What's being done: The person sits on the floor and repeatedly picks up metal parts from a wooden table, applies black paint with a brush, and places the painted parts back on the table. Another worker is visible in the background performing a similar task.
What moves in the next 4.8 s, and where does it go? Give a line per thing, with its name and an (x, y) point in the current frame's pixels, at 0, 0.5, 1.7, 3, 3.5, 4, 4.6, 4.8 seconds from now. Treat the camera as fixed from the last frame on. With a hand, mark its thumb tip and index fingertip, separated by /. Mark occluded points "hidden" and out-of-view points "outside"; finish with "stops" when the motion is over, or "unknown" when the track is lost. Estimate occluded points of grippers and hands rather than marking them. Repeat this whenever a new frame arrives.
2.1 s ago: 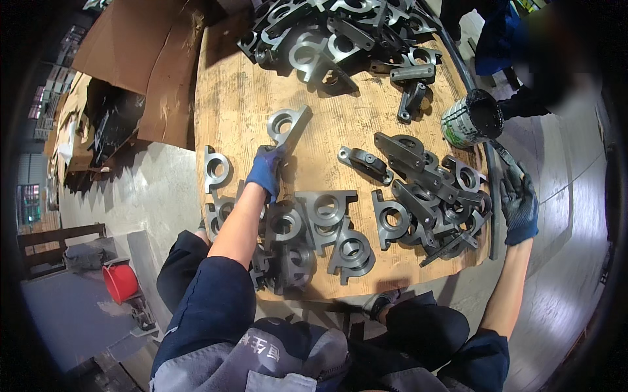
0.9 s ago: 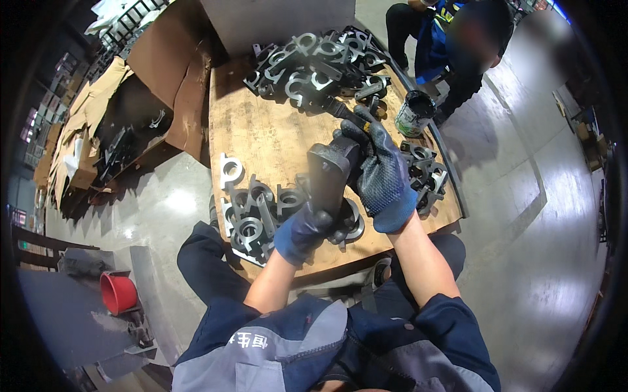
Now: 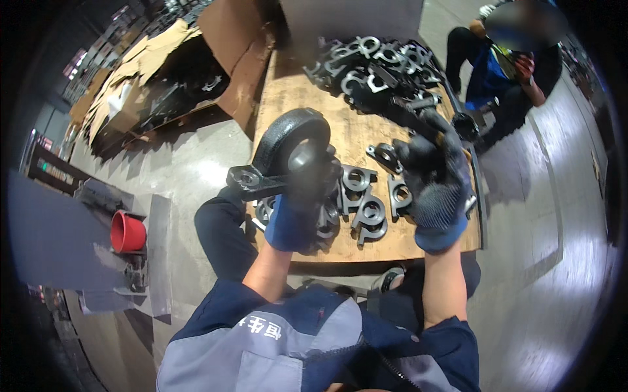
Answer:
paintbrush with yellow handle: (404, 116) (335, 162) (330, 155) (329, 149) (327, 162) (334, 156) (398, 121) (412, 116)
metal bearing housing: (289, 157) (259, 165) (256, 154) (257, 146) (257, 146) (266, 148) (294, 157) (289, 173)
left hand: (330, 175)/(328, 152) (288, 177)/(283, 156) (292, 163)/(286, 147) (296, 161)/(291, 145) (284, 158)/(282, 139) (289, 161)/(287, 145) (262, 146)/(263, 132) (257, 158)/(263, 144)
right hand: (452, 137)/(426, 116) (374, 167)/(351, 152) (357, 175)/(342, 148) (367, 158)/(340, 142) (362, 175)/(345, 153) (373, 160)/(342, 151) (430, 150)/(426, 127) (443, 144)/(436, 122)

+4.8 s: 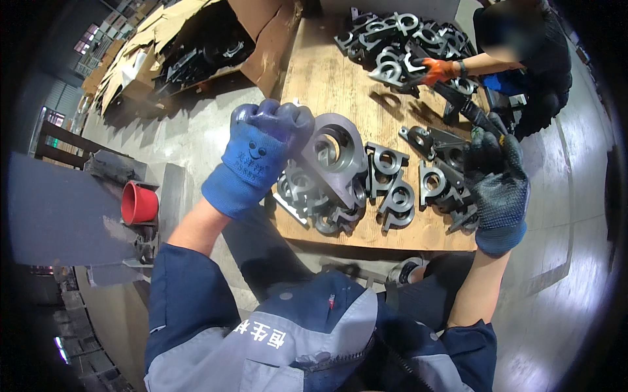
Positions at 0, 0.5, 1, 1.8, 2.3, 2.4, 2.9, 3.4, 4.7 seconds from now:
paintbrush with yellow handle: (471, 110) (418, 142) (371, 164) (376, 162) (445, 133) (461, 122) (432, 144) (374, 167) (493, 126)
metal bearing housing: (329, 153) (312, 159) (329, 158) (336, 165) (332, 146) (334, 144) (290, 139) (296, 150) (337, 147)
left hand: (292, 133)/(301, 117) (296, 141)/(298, 133) (305, 142)/(309, 133) (305, 147)/(322, 134) (294, 130)/(314, 109) (295, 125)/(307, 104) (332, 130)/(341, 118) (339, 127)/(345, 117) (325, 141)/(321, 137)
right hand: (501, 148)/(495, 121) (441, 160)/(443, 131) (384, 170)/(375, 160) (390, 176)/(375, 154) (456, 154)/(468, 127) (459, 153)/(482, 126) (464, 165)/(465, 140) (413, 178)/(393, 162) (493, 151)/(505, 138)

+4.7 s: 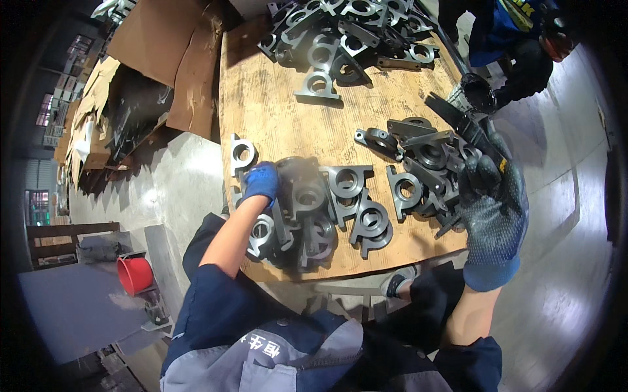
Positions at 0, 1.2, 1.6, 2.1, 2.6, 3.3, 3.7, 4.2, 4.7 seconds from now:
paintbrush with yellow handle: (469, 130) (414, 159) (332, 264) (321, 293) (324, 287) (319, 262) (310, 267) (311, 266) (315, 251)
metal bearing housing: (318, 87) (279, 162) (230, 248) (219, 282) (224, 278) (216, 261) (218, 263) (224, 262) (227, 263)
left hand: (274, 174)/(269, 170) (288, 187)/(299, 181) (266, 274)/(279, 250) (258, 309)/(261, 267) (258, 306)/(261, 265) (256, 287)/(262, 251) (258, 287)/(266, 251) stops
right hand: (473, 172)/(490, 142) (448, 178)/(435, 155) (372, 277)/(353, 250) (354, 298)/(332, 270) (356, 295)/(340, 266) (358, 267)/(327, 248) (357, 277)/(320, 249) (361, 267)/(308, 254) (361, 258)/(309, 236)

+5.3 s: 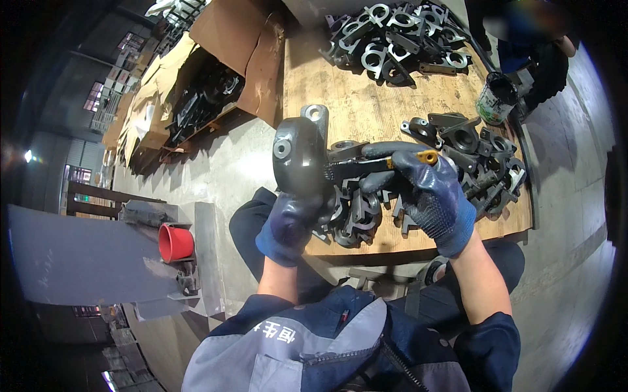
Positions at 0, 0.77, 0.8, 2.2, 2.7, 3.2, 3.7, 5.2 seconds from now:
paintbrush with yellow handle: (373, 166) (364, 147) (364, 145) (416, 138) (464, 104) (489, 106) (520, 105) (501, 99)
metal bearing housing: (300, 157) (307, 152) (308, 153) (303, 163) (350, 155) hidden hidden hidden
dark metal bearing housing: (395, 73) (395, 73) (395, 73) (395, 73) (395, 73) (395, 73) (392, 75) (370, 103)
left hand: (319, 195)/(326, 176) (323, 191)/(328, 166) (323, 192)/(328, 166) (302, 175)/(279, 160) (342, 156)/(339, 153) (376, 110)/(372, 95) (384, 64)/(385, 61) (376, 110)/(381, 114)
right hand: (407, 177)/(383, 154) (407, 150)/(377, 140) (406, 148)/(376, 139) (439, 136)/(433, 127) (494, 109)/(478, 101) (512, 116)/(505, 106) (536, 110)/(532, 106) (526, 112)/(510, 102)

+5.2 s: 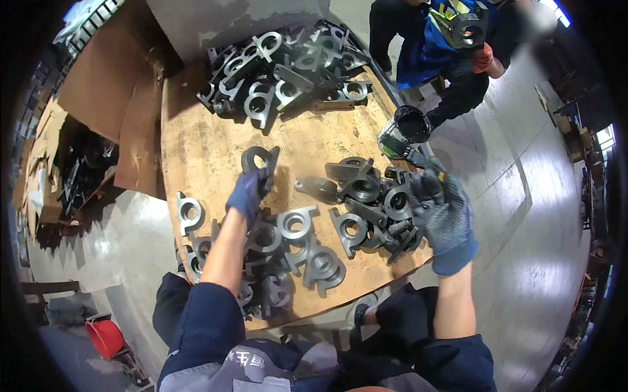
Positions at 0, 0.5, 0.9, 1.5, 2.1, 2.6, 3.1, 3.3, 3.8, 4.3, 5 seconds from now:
paintbrush with yellow handle: (424, 162) (362, 223) (268, 353) (268, 386) (268, 389) (267, 359) (258, 375) (250, 366) (251, 378) (256, 365) (252, 329)
dark metal bearing housing: (259, 167) (202, 265) (171, 331) (167, 342) (161, 334) (162, 321) (160, 323) (157, 327) (155, 314) (160, 308) (165, 297)
left hand: (266, 171)/(272, 175) (243, 297)/(242, 269) (209, 342)/(190, 319) (208, 349)/(187, 329) (205, 341)/(184, 322) (209, 331)/(192, 314) (209, 336)/(193, 317) (208, 337)/(192, 318) (201, 331)/(187, 310) (205, 328)/(196, 308) (210, 320)/(197, 302)
right hand: (454, 176)/(434, 164) (433, 235)/(400, 215) (322, 358)/(286, 337) (304, 390)/(265, 368) outside/(279, 366) (314, 365)/(262, 336) (318, 388)/(257, 347) (315, 368)/(249, 334) (320, 386)/(254, 345) (308, 369)/(256, 336) (314, 325)/(257, 313)

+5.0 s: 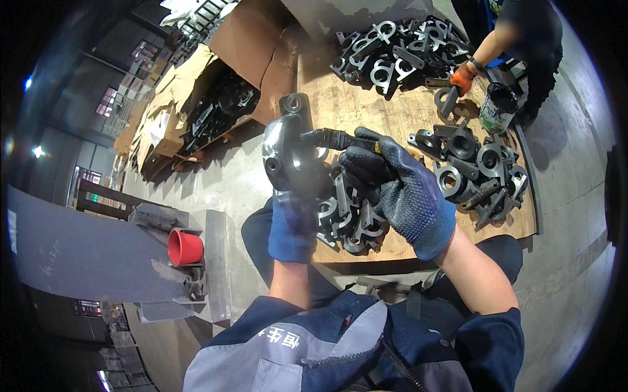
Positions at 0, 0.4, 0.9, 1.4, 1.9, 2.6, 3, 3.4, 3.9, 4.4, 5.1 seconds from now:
paintbrush with yellow handle: (353, 143) (361, 155) (430, 112) (485, 90) (502, 102) (506, 120) (500, 128) (476, 102) (445, 87) (419, 124) (383, 164)
dark metal bearing housing: (290, 147) (294, 147) (321, 166) (357, 165) (383, 136) (395, 146) (395, 146) (395, 146) (395, 146) hidden hidden
metal bearing housing: (383, 75) (383, 75) (383, 75) (383, 75) (383, 75) (383, 75) (384, 78) (396, 114) (436, 160) (390, 158) (306, 165)
left hand: (318, 173)/(313, 160) (316, 167)/(305, 148) (299, 166)/(292, 145) (335, 161)/(350, 140) (368, 133)/(369, 131) (397, 103)/(382, 103) (390, 93)/(382, 96) (390, 150)/(394, 140) (420, 202)/(428, 196) (401, 174)/(403, 164) (337, 180)/(343, 163)
right hand: (396, 143)/(360, 138) (394, 161)/(368, 146) (444, 151)/(449, 104) (530, 126)/(512, 102) (537, 123)/(515, 105) (528, 127)/(514, 112) (518, 131)/(508, 121) (505, 119)/(489, 107) (491, 114)/(468, 94) (464, 137)/(439, 111) (420, 169)/(402, 151)

